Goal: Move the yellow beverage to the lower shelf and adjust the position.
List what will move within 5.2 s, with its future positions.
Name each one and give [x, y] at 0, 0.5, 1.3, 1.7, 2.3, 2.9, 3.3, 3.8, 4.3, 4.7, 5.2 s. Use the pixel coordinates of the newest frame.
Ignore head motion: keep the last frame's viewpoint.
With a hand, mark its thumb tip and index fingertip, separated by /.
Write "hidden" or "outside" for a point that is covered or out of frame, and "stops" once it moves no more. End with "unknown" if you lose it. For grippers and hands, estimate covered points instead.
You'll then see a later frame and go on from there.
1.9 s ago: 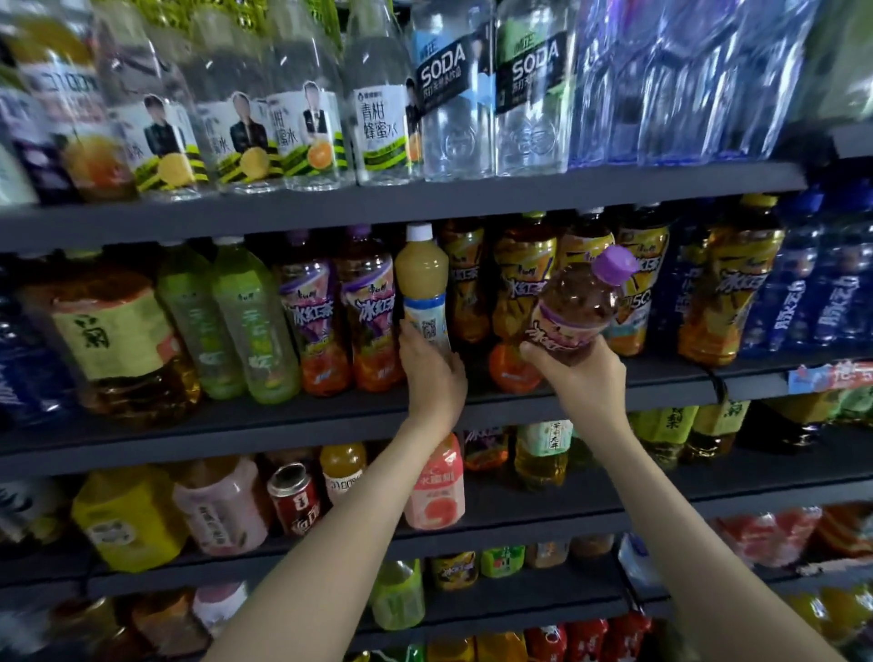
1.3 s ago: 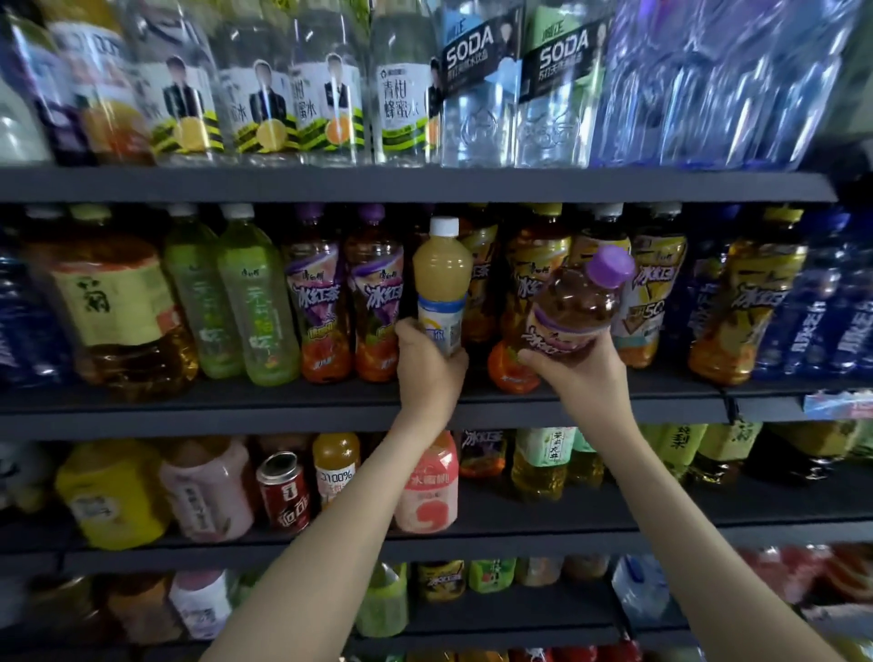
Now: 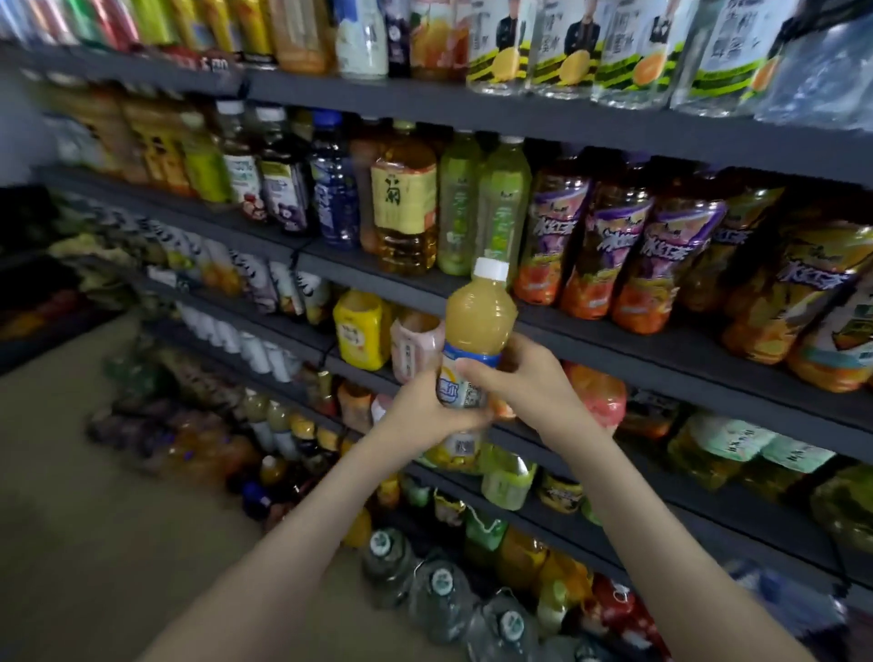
yellow drink bottle with white cap and blue label: [471, 363] [147, 294] outside outside outside outside [13, 37] [126, 58] [202, 138] [134, 174] outside
left hand: [496, 413]/[485, 366] [185, 332]/[199, 318] [23, 160]/[30, 147] outside outside [8, 70]/[19, 43] [62, 88]/[91, 57] [186, 127]/[205, 87] [253, 198]/[264, 159] [184, 225]/[187, 196] [16, 185]/[32, 174]
right hand: [452, 360]/[463, 343] [171, 292]/[181, 283] [16, 144]/[21, 132] outside outside outside/[6, 33] [58, 68]/[94, 56] [178, 101]/[185, 74] [255, 181]/[270, 156] [179, 213]/[207, 201] [12, 185]/[43, 181]

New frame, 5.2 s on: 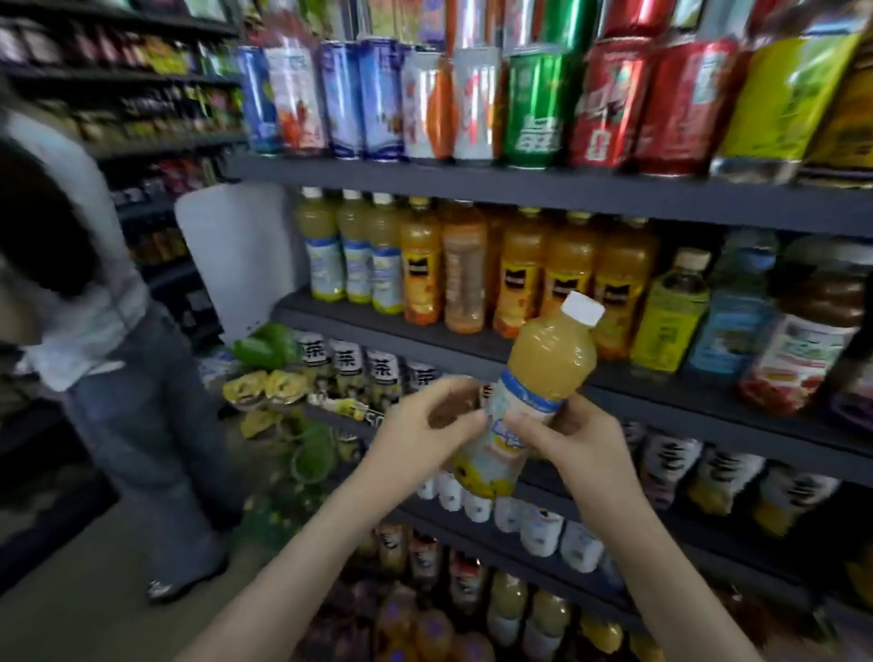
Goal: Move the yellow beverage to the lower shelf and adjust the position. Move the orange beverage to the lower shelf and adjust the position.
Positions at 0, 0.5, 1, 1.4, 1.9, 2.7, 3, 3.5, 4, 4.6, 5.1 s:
yellow drink bottle with white cap and blue label: [529, 399] [461, 277] [450, 280] [421, 286] [393, 260] [368, 223] stops
orange juice bottle with yellow cap: [421, 262] [421, 262] [425, 254] [395, 270] [320, 266] [397, 302] [471, 321] [557, 315] [511, 297] [474, 270] [474, 281]
orange tea bottle with white cap: [465, 266] [465, 266] [465, 266] [465, 266] [465, 266] [465, 266] [465, 266] [467, 258] [403, 266] [364, 264] [434, 349]
left hand: [484, 411]/[482, 381] [405, 288]/[388, 269] [439, 252]/[404, 216] [408, 273]/[376, 238] [320, 266]/[303, 229] [398, 285]/[400, 261] [446, 256]/[456, 255] [486, 278]/[446, 244] [423, 291]/[405, 260] [380, 290]/[370, 263] [436, 354]/[451, 341]
right hand: [507, 421]/[516, 396] [464, 308]/[480, 290] [462, 306]/[483, 291] [440, 314]/[459, 300] [406, 276]/[432, 268] [381, 305]/[405, 284] [438, 311]/[473, 302] [516, 310]/[576, 302] [474, 304]/[519, 286] [449, 280]/[498, 255] [438, 334]/[455, 341]

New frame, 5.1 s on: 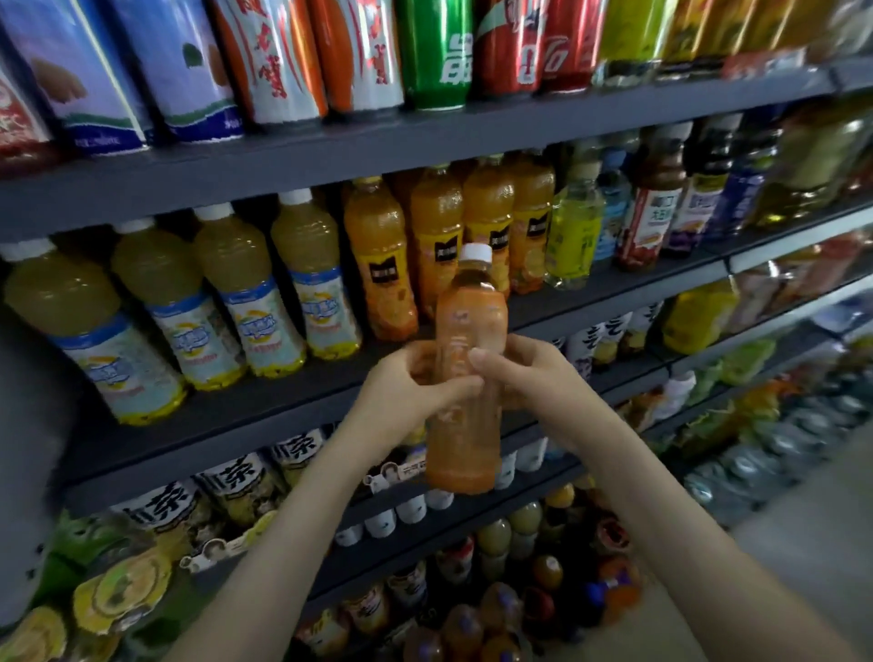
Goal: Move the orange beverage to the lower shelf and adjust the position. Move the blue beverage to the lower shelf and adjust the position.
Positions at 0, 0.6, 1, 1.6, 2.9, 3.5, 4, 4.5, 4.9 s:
orange tea bottle with white cap: [468, 371] [824, 347] outside outside [735, 173] [741, 167] stops
blue sports drink bottle: [747, 175] [747, 175] [747, 175] [743, 168] [785, 203] [838, 247] outside outside outside
left hand: [481, 373]/[466, 350] [793, 339]/[794, 313] [802, 276]/[798, 274] [772, 182]/[726, 161] [806, 213]/[783, 201] [853, 248]/[823, 236] outside outside outside
right hand: [465, 350]/[463, 348] [817, 322]/[782, 321] outside outside [738, 213]/[747, 183] [849, 227]/[804, 244] outside outside outside

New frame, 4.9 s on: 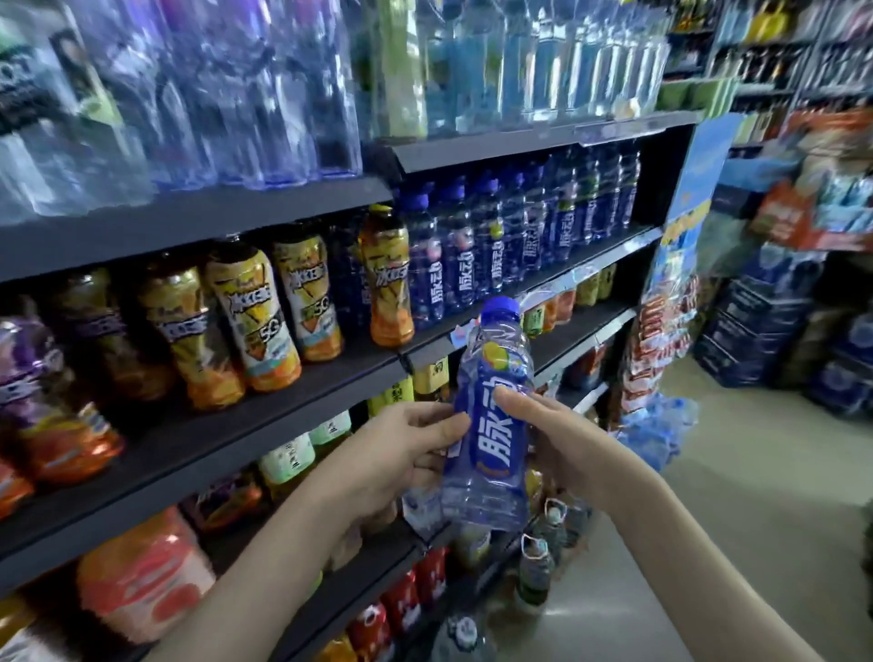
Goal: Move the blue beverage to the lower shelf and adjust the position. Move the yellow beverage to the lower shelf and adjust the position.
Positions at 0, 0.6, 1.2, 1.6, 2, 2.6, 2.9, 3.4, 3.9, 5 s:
blue sports drink bottle: [491, 416] [549, 331] [487, 268] [407, 281] [380, 279] stops
yellow-label iced tea bottle: [386, 277] [386, 277] [383, 278] [341, 309] [324, 318] [359, 367] [383, 417] [297, 469] [148, 381] [117, 360]
left hand: [474, 420]/[481, 417] [502, 350]/[503, 342] [408, 295]/[373, 292] [389, 329]/[343, 330] [368, 339]/[338, 329] [392, 378]/[373, 375] [410, 435]/[389, 421] [221, 529]/[215, 501] outside [32, 511]/outside
right hand: [493, 395]/[474, 395] [554, 324]/[524, 340] [486, 283]/[481, 272] [406, 298]/[410, 277] [382, 306]/[402, 269] [375, 343]/[372, 333] [372, 434]/[364, 413] [297, 454]/[285, 469] [124, 406]/[145, 388] [112, 433]/[149, 351]

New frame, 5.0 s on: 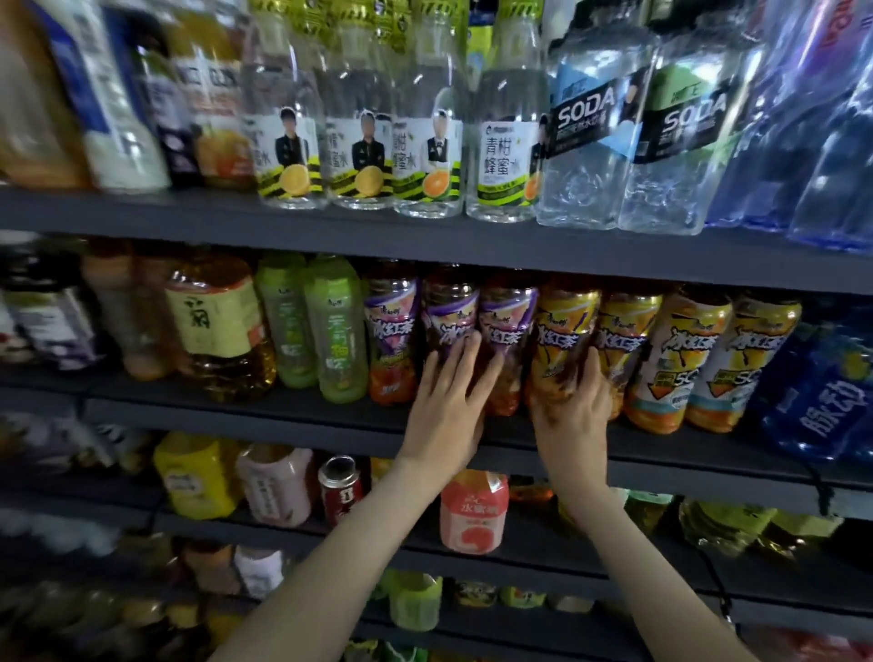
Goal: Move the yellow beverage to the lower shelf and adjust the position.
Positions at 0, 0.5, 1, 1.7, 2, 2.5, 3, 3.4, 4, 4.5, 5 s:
large chrysanthemum tea bottle: [221, 325] [221, 325] [219, 319] [204, 356] [308, 442] outside outside outside outside [872, 528] [850, 528]
pear drink bottle with lime-yellow label: [723, 525] [723, 525] [723, 525] [723, 525] [723, 525] [723, 525] [723, 525] [723, 525] [731, 498] [732, 497] [734, 511]
left hand: [468, 420]/[491, 351] [314, 476]/[298, 409] [156, 421]/[126, 351] [192, 435]/[179, 350] [295, 538]/[293, 440] outside outside outside [762, 541]/[693, 497] [766, 537]/[697, 508] [803, 604]/[751, 539]
right hand: [535, 398]/[592, 350] [398, 467]/[426, 415] [192, 373]/[265, 332] [138, 397]/[229, 360] [224, 477]/[327, 439] outside outside outside outside [842, 556]/outside [843, 608]/outside

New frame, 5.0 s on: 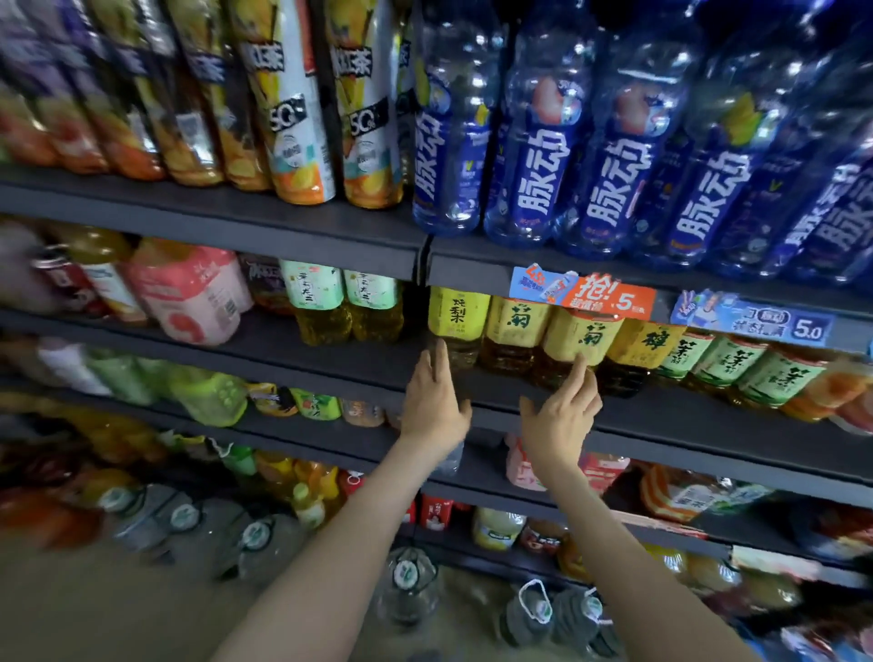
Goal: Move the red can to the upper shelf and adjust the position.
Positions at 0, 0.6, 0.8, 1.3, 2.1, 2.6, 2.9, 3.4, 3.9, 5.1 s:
red cola can: [68, 280] [68, 280] [68, 280] [68, 280] [28, 286] outside outside outside outside outside
left hand: [467, 397]/[436, 339] [209, 457]/[205, 435] [57, 445]/[63, 428] outside outside outside outside outside outside outside
right hand: [519, 409]/[574, 367] [278, 419]/[294, 397] [141, 402]/[168, 379] [5, 337]/[54, 298] outside/[51, 297] outside outside outside outside outside

